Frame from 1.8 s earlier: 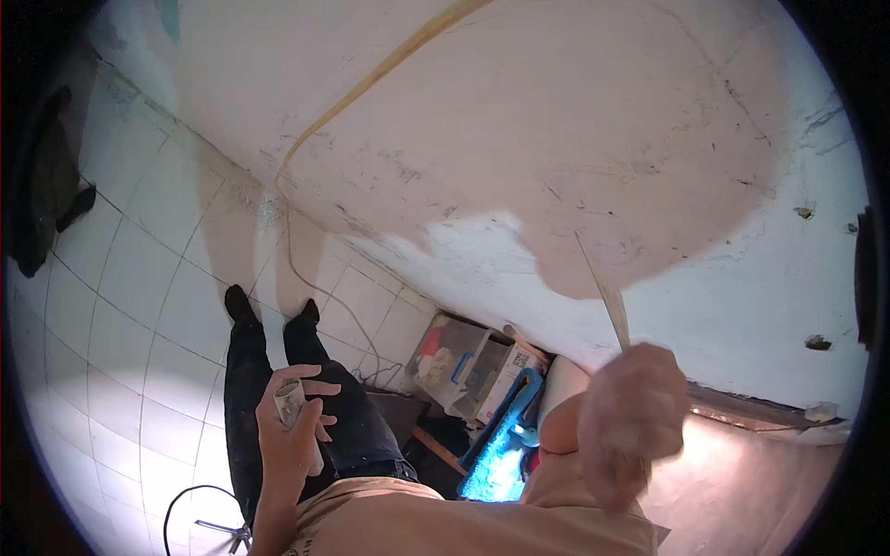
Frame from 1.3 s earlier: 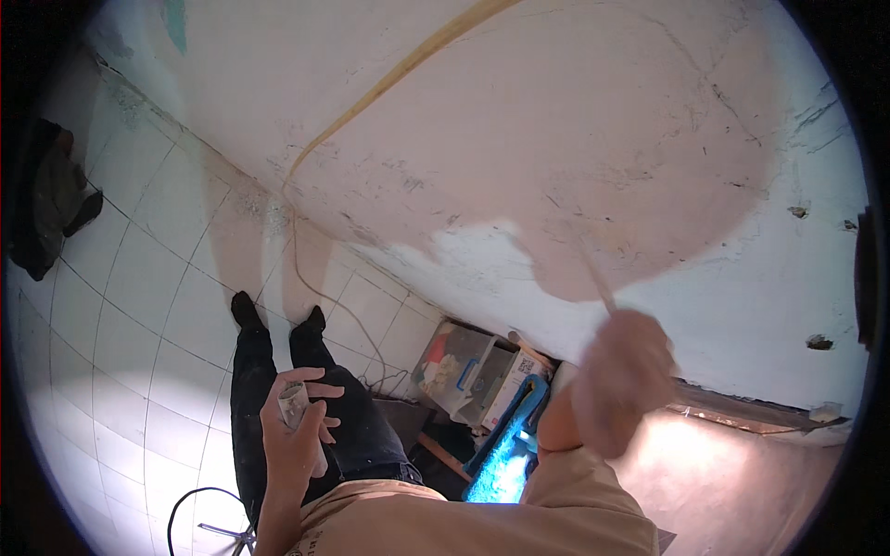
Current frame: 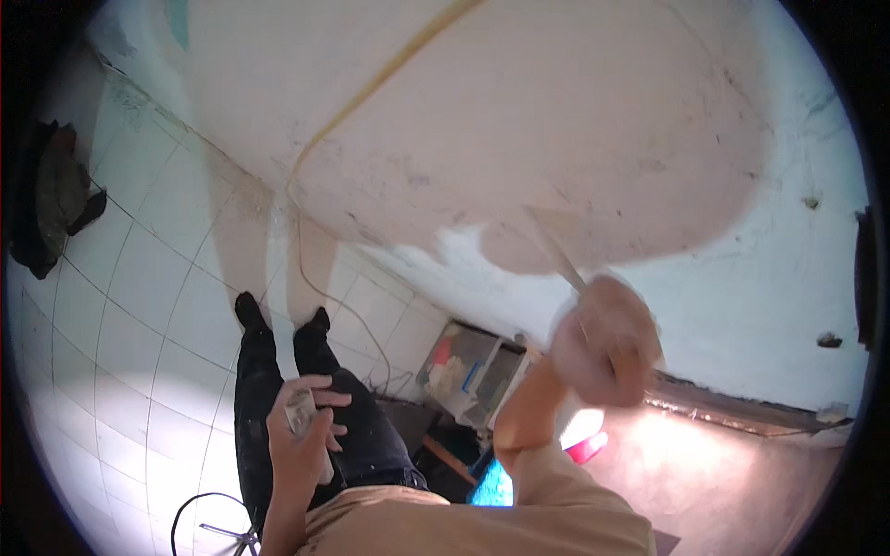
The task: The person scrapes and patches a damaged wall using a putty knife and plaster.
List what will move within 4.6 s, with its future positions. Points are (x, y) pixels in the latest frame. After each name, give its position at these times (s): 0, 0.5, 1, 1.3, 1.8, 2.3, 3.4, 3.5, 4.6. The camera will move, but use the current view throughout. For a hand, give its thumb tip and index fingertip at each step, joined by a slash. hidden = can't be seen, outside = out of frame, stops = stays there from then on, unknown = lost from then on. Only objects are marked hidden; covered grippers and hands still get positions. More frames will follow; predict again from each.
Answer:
putty knife with wooden handle: (577, 282) (605, 295) (624, 329) (639, 340) (589, 286) (577, 279) (613, 314) (618, 330) (619, 323)
right hand: (651, 427)/(619, 391) (648, 375)/(620, 365) (556, 339)/(567, 302) (654, 459)/(625, 424) (656, 435)/(610, 354) (582, 375)/(584, 365) (562, 351)/(562, 335) (554, 330)/(558, 326) (580, 379)/(592, 374)

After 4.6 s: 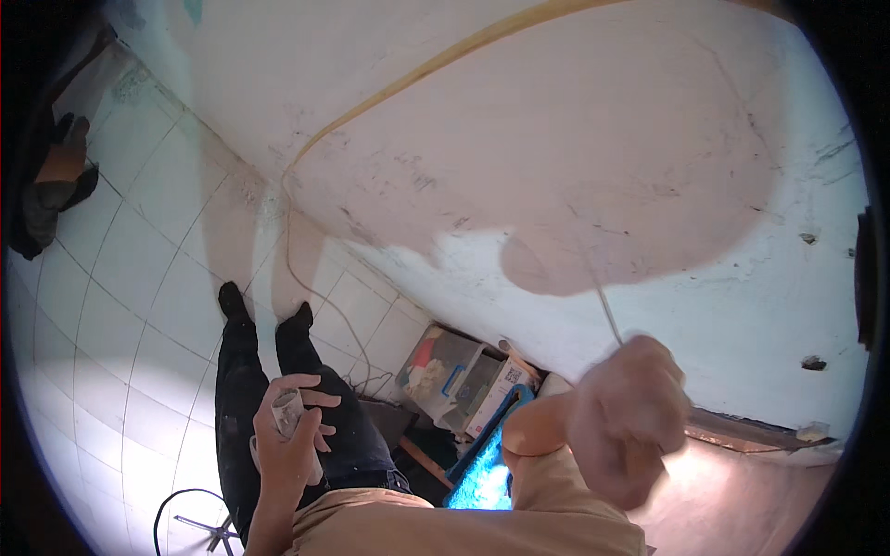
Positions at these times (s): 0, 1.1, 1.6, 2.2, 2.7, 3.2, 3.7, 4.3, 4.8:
putty knife with wooden handle: (617, 338) (439, 388) (446, 389) (450, 390) (396, 409) (398, 446) (363, 371) (395, 472) (406, 417)
rolled piece of sandpaper: (292, 421) (271, 436) (235, 541) outside outside outside outside outside outside
left hand: (315, 410)/(311, 382) (290, 421)/(285, 389) (237, 516)/(214, 485) (277, 549)/(253, 527) outside outside outside/(132, 555) outside outside
right hand: (579, 390)/(590, 386) (343, 403)/(371, 398) (389, 344)/(409, 347) (421, 359)/(436, 367) (379, 377)/(392, 388) (384, 412)/(395, 424) (344, 371)/(368, 377) (380, 445)/(388, 454) (401, 394)/(406, 402)

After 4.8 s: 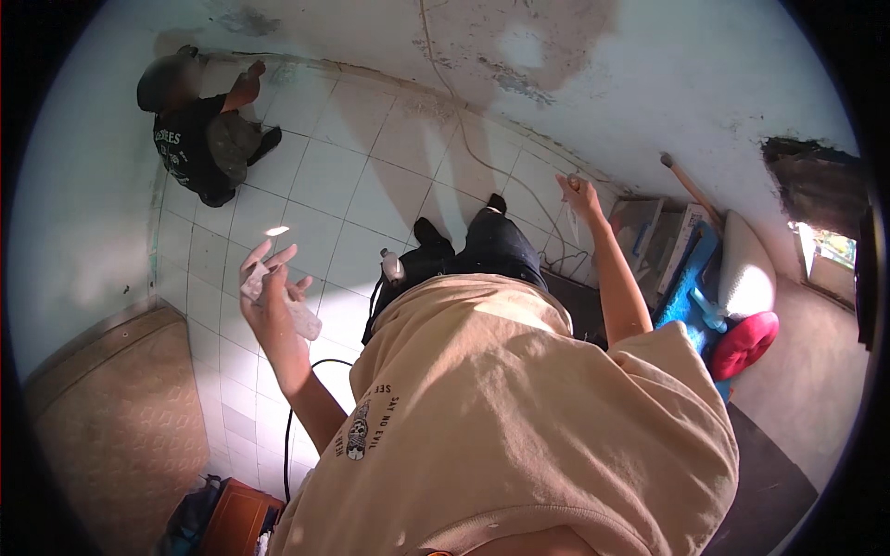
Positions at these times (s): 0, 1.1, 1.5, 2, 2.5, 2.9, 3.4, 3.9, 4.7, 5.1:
putty knife with wooden handle: (572, 208) (545, 141) outside outside outside outside outside outside stops
rolled piece of sandpaper: (282, 303) (284, 334) (305, 170) (364, 87) (367, 84) (361, 92) (371, 62) (379, 61) (389, 64) (393, 59)
left hand: (281, 265)/(270, 241) (266, 301)/(250, 289) (309, 133)/(296, 121) (371, 63)/(361, 54) (369, 60)/(355, 52) (361, 65)/(343, 56) (373, 35)/(357, 24) (384, 32)/(365, 22) (394, 35)/(372, 24) (402, 30)/(381, 21)
right hand: (559, 177)/(570, 195) (522, 140)/(549, 151) (522, 27)/(540, 33) outside outside outside outside outside outside outside

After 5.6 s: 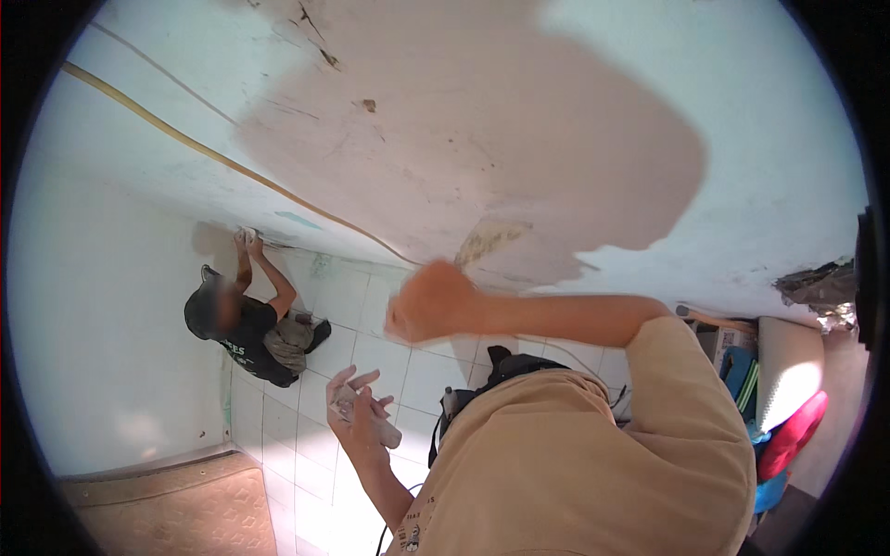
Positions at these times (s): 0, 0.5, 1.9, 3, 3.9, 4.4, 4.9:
putty knife with wooden handle: (467, 256) (457, 256) (457, 273) (433, 281) (456, 235) (444, 243) (449, 257)
right hand: (393, 322)/(419, 321) (384, 321)/(409, 320) (387, 321)/(414, 322) (374, 344)/(401, 339) (375, 294)/(402, 295) (380, 293)/(405, 294) (384, 303)/(409, 306)

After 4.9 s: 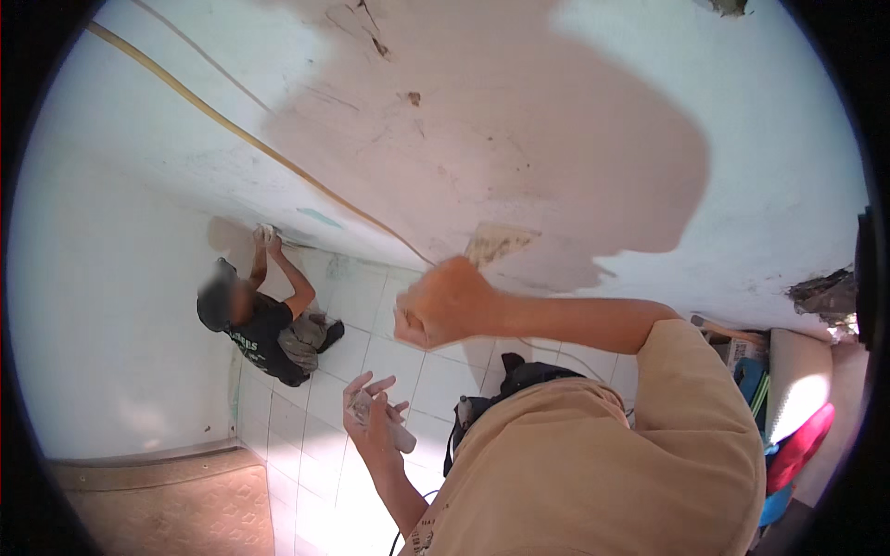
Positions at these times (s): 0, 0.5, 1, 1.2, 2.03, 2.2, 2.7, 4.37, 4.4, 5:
putty knife with wooden handle: (477, 256) (472, 263) (508, 302) (490, 315) (497, 332) (506, 335) (493, 332) outside outside outside
rolled piece of sandpaper: (384, 423) (385, 423) (391, 414) (402, 395) (433, 327) (440, 387) (369, 415) outside outside outside
left hand: (385, 395)/(369, 375) (383, 393)/(372, 376) (389, 385)/(379, 367) (409, 369)/(399, 349) (438, 346)/(440, 311) (440, 407)/(450, 380) (386, 411)/(375, 394) outside outside outside
right hand: (409, 299)/(435, 303) (404, 317)/(430, 316) (440, 338)/(469, 338) (472, 330)/(498, 325) (473, 350)/(495, 344) (482, 351)/(504, 344) (451, 314)/(477, 316) outside stops

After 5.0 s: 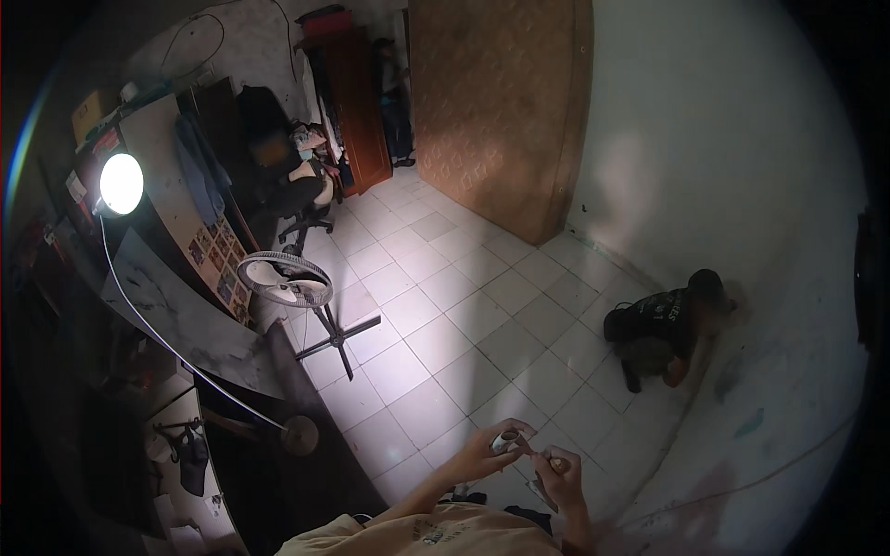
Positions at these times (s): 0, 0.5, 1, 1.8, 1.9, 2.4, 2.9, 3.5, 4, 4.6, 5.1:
putty knife with wooden handle: (549, 474) (541, 467) (536, 449) (543, 480) (541, 477) (543, 477) (550, 485) (547, 477) (561, 484) (566, 453) (567, 451)
rolled piece of sandpaper: (503, 443) (515, 458) (512, 458) (522, 483) (523, 480) (522, 479) (532, 485) (530, 478) (535, 476) (538, 446) (547, 457)
left hand: (522, 451)/(531, 430) (528, 477)/(537, 446) (529, 471)/(535, 450) (538, 489)/(559, 458) (537, 487)/(556, 452) (533, 489)/(552, 451) (534, 493)/(572, 458) (530, 484)/(568, 452) (541, 487)/(577, 454) (537, 458)/(585, 423) (535, 458)/(595, 419)
right hand: (535, 455)/(537, 470) (517, 454)/(531, 462) (529, 458)/(532, 453) (610, 429)/(570, 396) (613, 430)/(571, 395) (629, 420)/(584, 380) (642, 413)/(588, 372) unknown

